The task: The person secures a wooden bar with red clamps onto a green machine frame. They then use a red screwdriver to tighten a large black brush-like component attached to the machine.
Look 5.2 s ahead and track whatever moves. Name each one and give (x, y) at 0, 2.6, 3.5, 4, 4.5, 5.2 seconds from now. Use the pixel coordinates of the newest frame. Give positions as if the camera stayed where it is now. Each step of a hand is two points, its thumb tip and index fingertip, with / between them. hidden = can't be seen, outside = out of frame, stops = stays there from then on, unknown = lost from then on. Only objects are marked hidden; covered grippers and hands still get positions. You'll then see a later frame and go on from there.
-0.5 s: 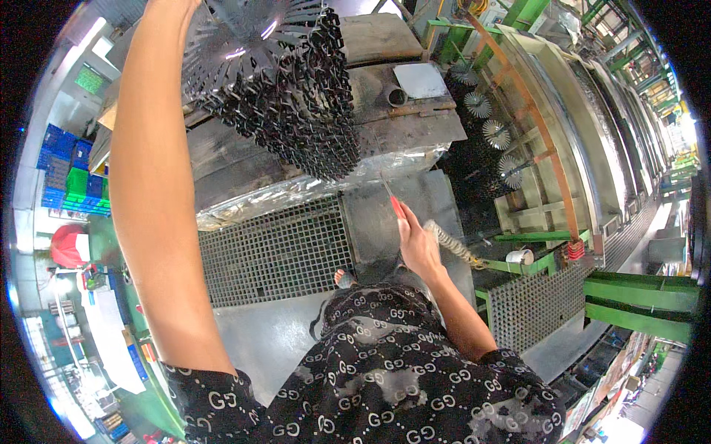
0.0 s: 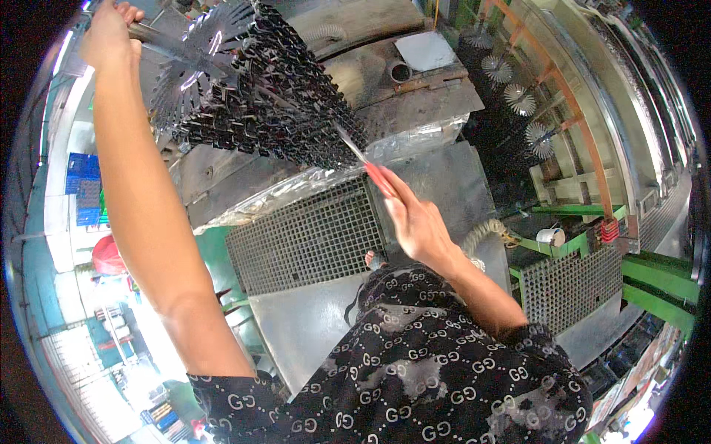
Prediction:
red air blow gun with metal nozzle: (377, 175) (348, 189) (403, 175) (382, 158) (336, 151) (374, 178)
right hand: (384, 207)/(384, 169) (369, 213)/(363, 182) (398, 183)/(397, 159) (393, 174)/(387, 151) (367, 177)/(359, 141) (384, 205)/(382, 179)

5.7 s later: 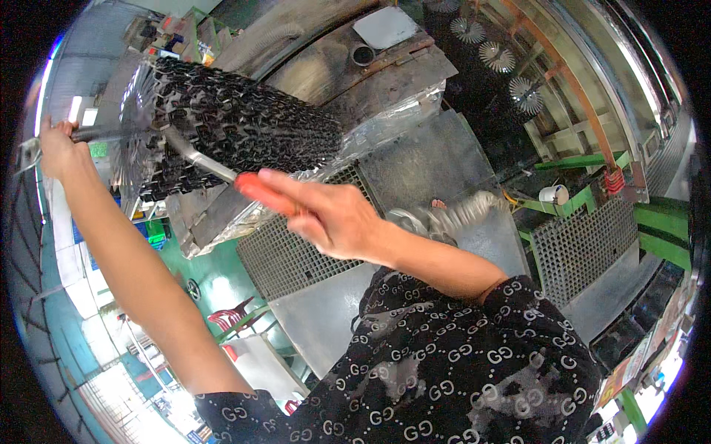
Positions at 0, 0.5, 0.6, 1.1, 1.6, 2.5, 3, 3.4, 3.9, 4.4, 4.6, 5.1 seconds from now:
round metal rack of black parts: (213, 131) (211, 140) (213, 141) (212, 148) (210, 145) (206, 143) (201, 143) (187, 153) (166, 170) (163, 173) stops
red air blow gun with metal nozzle: (258, 189) (333, 181) (391, 190) (345, 180) (239, 234) (285, 216) (302, 206) (313, 230) (309, 43) (171, 91) (174, 98) (155, 133)
left hand: (46, 121)/(51, 133) (39, 139)/(45, 147) (39, 146)/(45, 152) (38, 162)/(43, 158) (37, 158)/(41, 177) (41, 166)/(48, 163) (44, 119)/(54, 136) unknown
right hand: (297, 213)/(282, 168) (350, 204)/(344, 176) (377, 197)/(375, 174) (360, 201)/(352, 182) (292, 254)/(261, 209) (318, 240)/(286, 198) (318, 225)/(303, 188) (315, 251)/(306, 207) (332, 83)/(350, 43) (170, 115)/(210, 60) (170, 120)/(210, 56) (149, 170)/(200, 106)

